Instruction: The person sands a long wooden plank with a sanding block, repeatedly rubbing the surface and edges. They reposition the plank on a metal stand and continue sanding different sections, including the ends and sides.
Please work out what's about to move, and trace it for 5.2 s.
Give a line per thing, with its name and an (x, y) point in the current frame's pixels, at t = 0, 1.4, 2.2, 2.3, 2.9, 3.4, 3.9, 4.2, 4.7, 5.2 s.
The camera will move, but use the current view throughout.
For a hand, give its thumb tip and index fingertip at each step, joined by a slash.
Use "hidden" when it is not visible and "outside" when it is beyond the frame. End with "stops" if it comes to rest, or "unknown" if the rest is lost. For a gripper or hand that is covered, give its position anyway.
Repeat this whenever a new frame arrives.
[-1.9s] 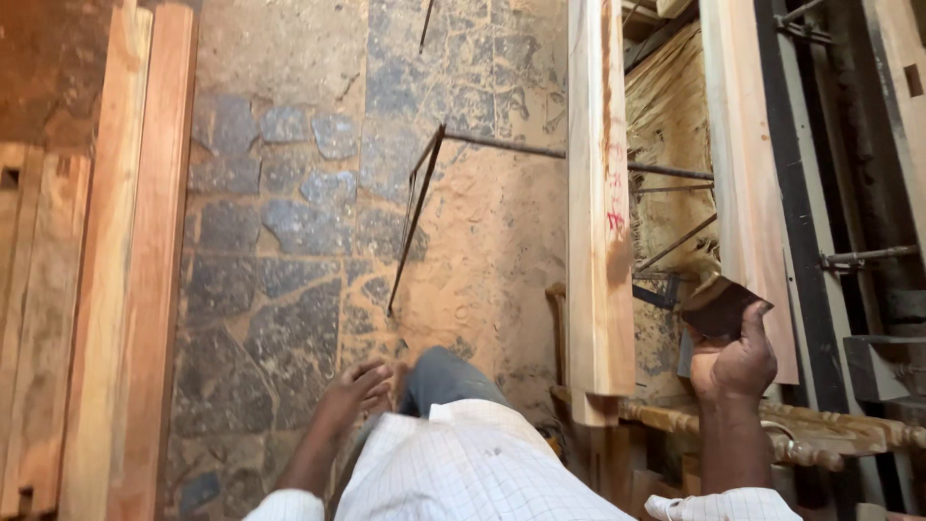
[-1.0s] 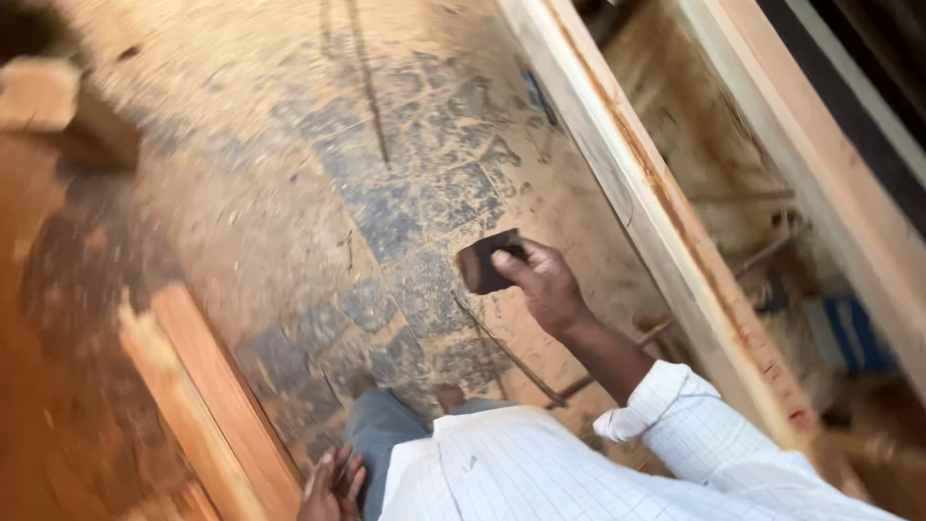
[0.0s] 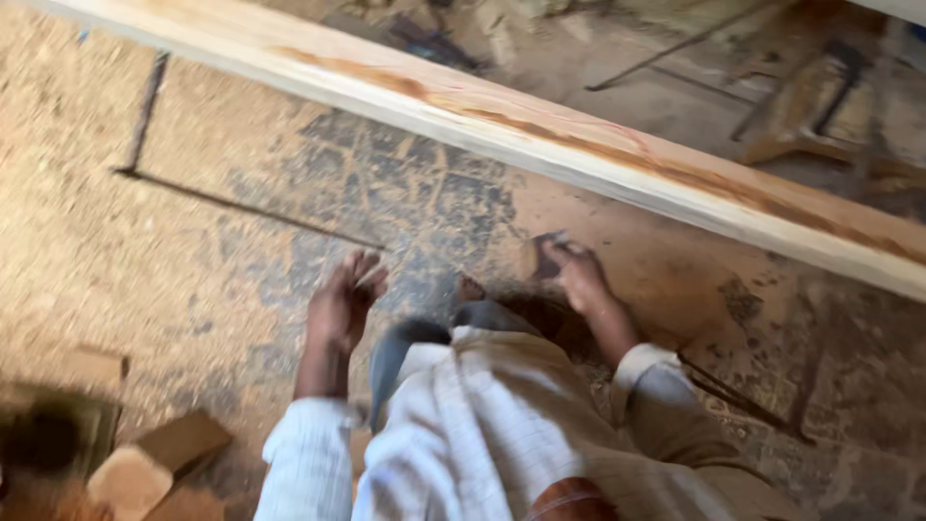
small dark flat sanding/scraping piece: (541, 256) (515, 152) (524, 153) (525, 153) (533, 154) (515, 191) (500, 184) hidden hidden hidden
long pale wooden plank: (521, 137) (578, 118) (448, 58) (396, 12) (108, 98) (108, 98) outside outside outside outside
left hand: (346, 262)/(362, 253) (223, 66)/(254, 19) (228, 40)/(239, 35) (253, 55)/(260, 37) (325, 268)/(306, 252) (288, 225)/(268, 196) (317, 78)/(318, 37) (318, 72)/(332, 43) (322, 81)/(330, 47) (331, 66)/(324, 35)
right hand: (552, 243)/(546, 240) (521, 163)/(511, 155) (541, 189)/(532, 186) (538, 189)/(529, 189) (532, 135)/(528, 140) (511, 171)/(506, 178) (506, 169)/(510, 177) (497, 117)/(469, 115) (488, 126)/(457, 126) (486, 152)/(464, 155)

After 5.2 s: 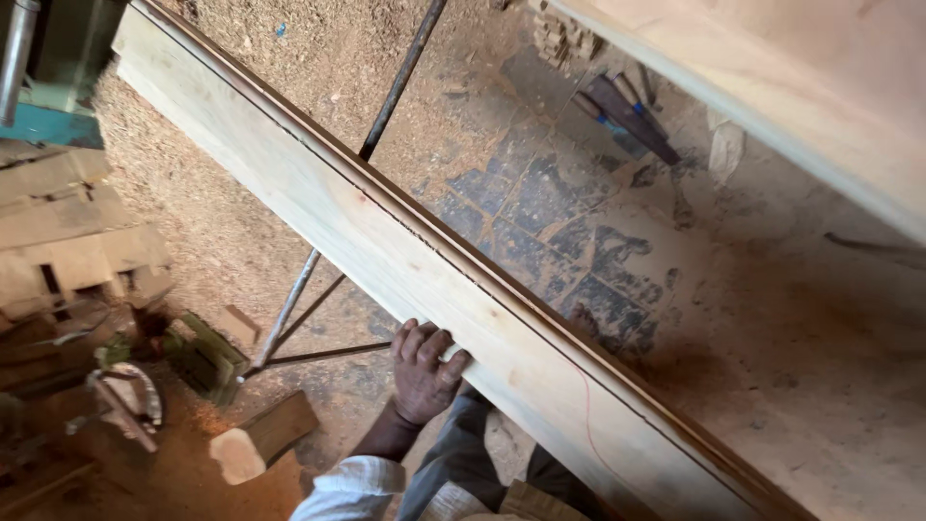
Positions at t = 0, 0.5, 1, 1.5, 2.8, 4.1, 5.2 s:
small dark flat sanding/scraping piece: hidden (668, 431) (728, 483) (299, 347) (224, 86) (264, 121) (344, 174)
long pale wooden plank: (528, 355) (513, 400) (525, 395) outside stops
left hand: (470, 361)/(470, 347) (507, 303)/(541, 269) (509, 304)/(544, 261) (82, 436)/(53, 406) (94, 27)/outside (122, 3)/outside (132, 8)/outside
right hand: (634, 406)/(605, 387) (681, 378)/(656, 362) (785, 436)/(775, 387) (295, 363)/(307, 322) (217, 67)/(241, 52) (255, 157)/(263, 112) (347, 178)/(351, 178)

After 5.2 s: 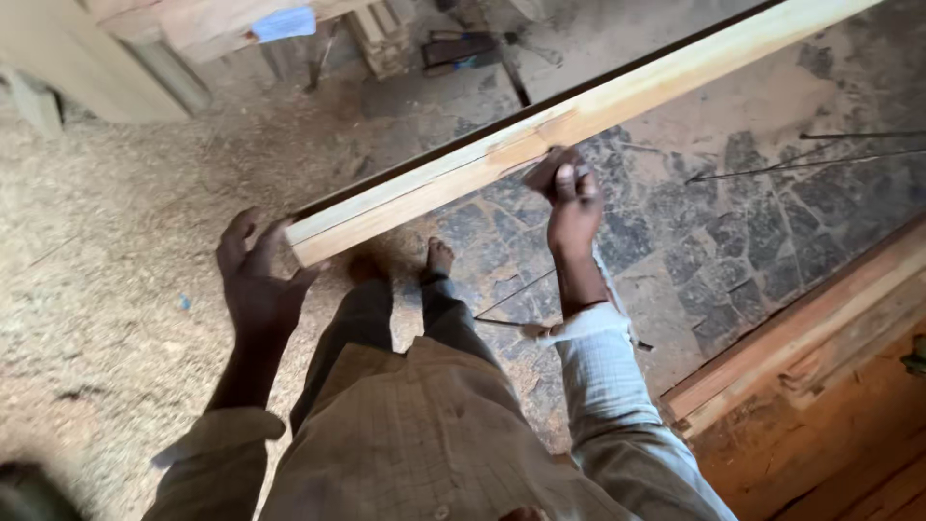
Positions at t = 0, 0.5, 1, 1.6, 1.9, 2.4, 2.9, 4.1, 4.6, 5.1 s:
small dark flat sanding/scraping piece: (550, 172) (580, 155) (602, 109) (573, 136) (600, 135) (556, 149) (549, 132) (477, 196) (403, 254) outside
left hand: (324, 270)/(287, 227) (326, 261)/(288, 220) (329, 259)/(288, 220) (328, 263)/(286, 221) (329, 264)/(293, 220) (331, 267)/(293, 223) (331, 257)/(288, 214) (335, 267)/(292, 224) (319, 262)/(258, 243) (162, 503)/(149, 504)
right hand: (561, 166)/(556, 168) (606, 136)/(598, 146) (620, 123)/(615, 111) (594, 120)/(560, 121) (627, 139)/(597, 117) (585, 148)/(549, 130) (558, 158)/(526, 136) (505, 208)/(469, 190) (411, 252)/(393, 234) outside

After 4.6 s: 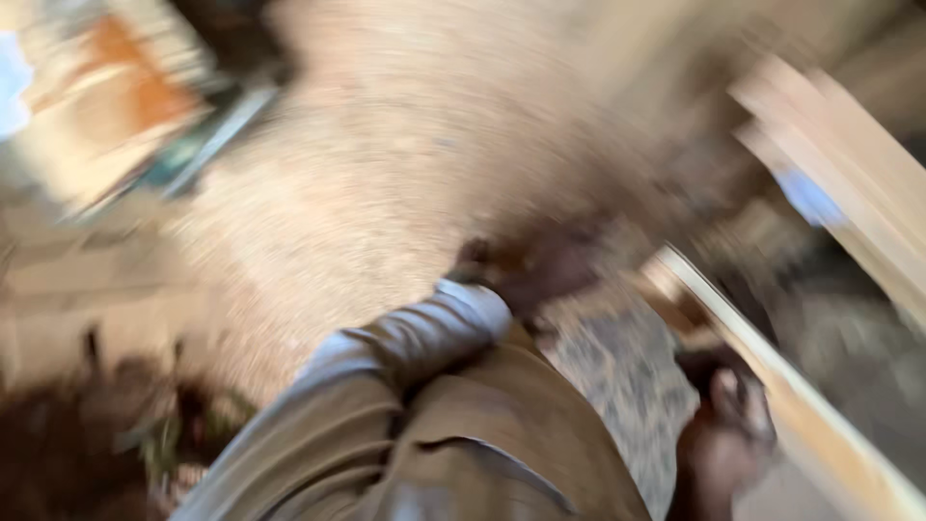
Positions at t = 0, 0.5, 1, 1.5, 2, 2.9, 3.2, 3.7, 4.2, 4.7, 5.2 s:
small dark flat sanding/scraping piece: (706, 370) (368, 133) (111, 86) (167, 104) (126, 117) (142, 92) (168, 70) (175, 108) (144, 144) (191, 114) (131, 10)
left hand: (618, 281)/(626, 232) (345, 198)/(342, 188) (145, 222)/(157, 214) (160, 213)/(174, 207) (281, 150)/(268, 140) (272, 122)/(248, 117) (257, 156)/(246, 149) (204, 182)/(182, 179) (212, 181)/(184, 178) (215, 179)/(184, 170) (229, 169)/(219, 165)
right hand: (717, 379)/(721, 357) (372, 125)/(374, 125) (100, 74)/(100, 69) (158, 94)/(164, 91) (125, 105)/(123, 112) (132, 81)/(139, 94) (178, 61)/(171, 78) (172, 100)/(173, 97) (133, 137)/(135, 145) (171, 83)/(177, 107) (135, 11)/(132, 24)

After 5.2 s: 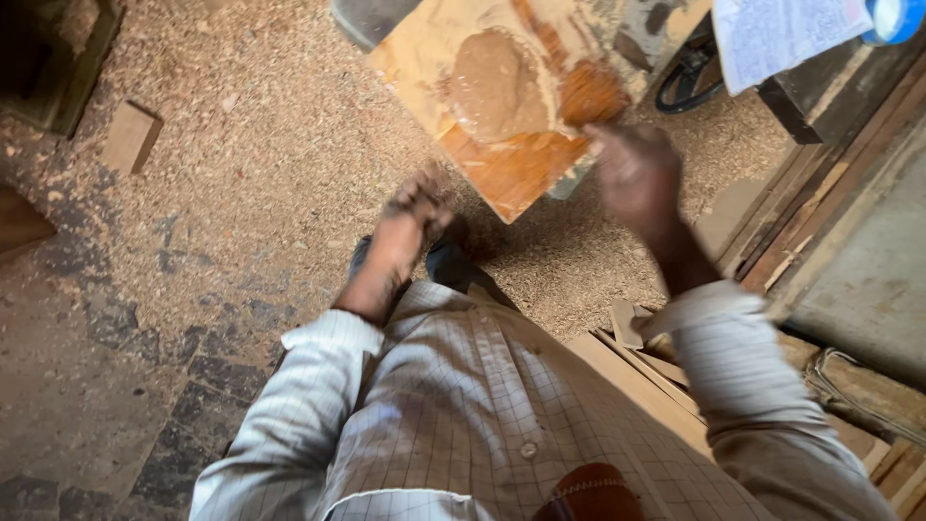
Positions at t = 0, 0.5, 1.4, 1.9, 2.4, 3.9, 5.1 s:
small dark flat sanding/scraping piece: (596, 133) (617, 122) (568, 47) (575, 135) (581, 109) (564, 151) (571, 256)
left hand: (432, 210)/(432, 171) (474, 226)/(478, 201) (486, 233)/(487, 204) (486, 232)/(487, 203) (486, 234)/(483, 201) (481, 242)/(483, 206) (497, 293)/(508, 257)
right hand: (595, 140)/(581, 127) (619, 130)/(605, 120) (578, 42)/(578, 50) (578, 134)/(572, 119) (589, 93)/(583, 92) (580, 165)/(568, 146) (582, 245)/(572, 236)

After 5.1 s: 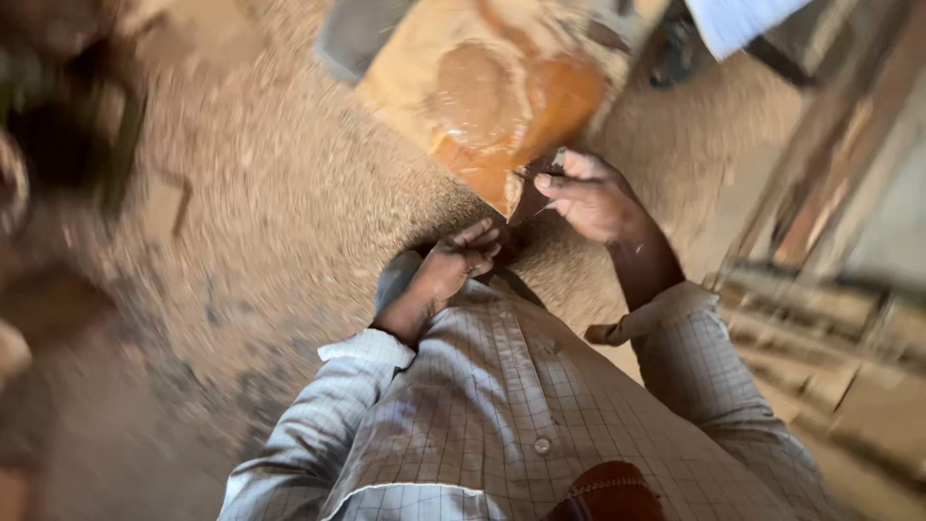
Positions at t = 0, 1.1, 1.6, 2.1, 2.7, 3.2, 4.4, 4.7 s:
small dark flat sanding/scraping piece: (532, 191) outside outside outside outside outside outside outside
left hand: (485, 257)/(491, 222) outside outside outside outside outside outside outside
right hand: (540, 177)/(529, 171) outside outside outside outside outside outside outside

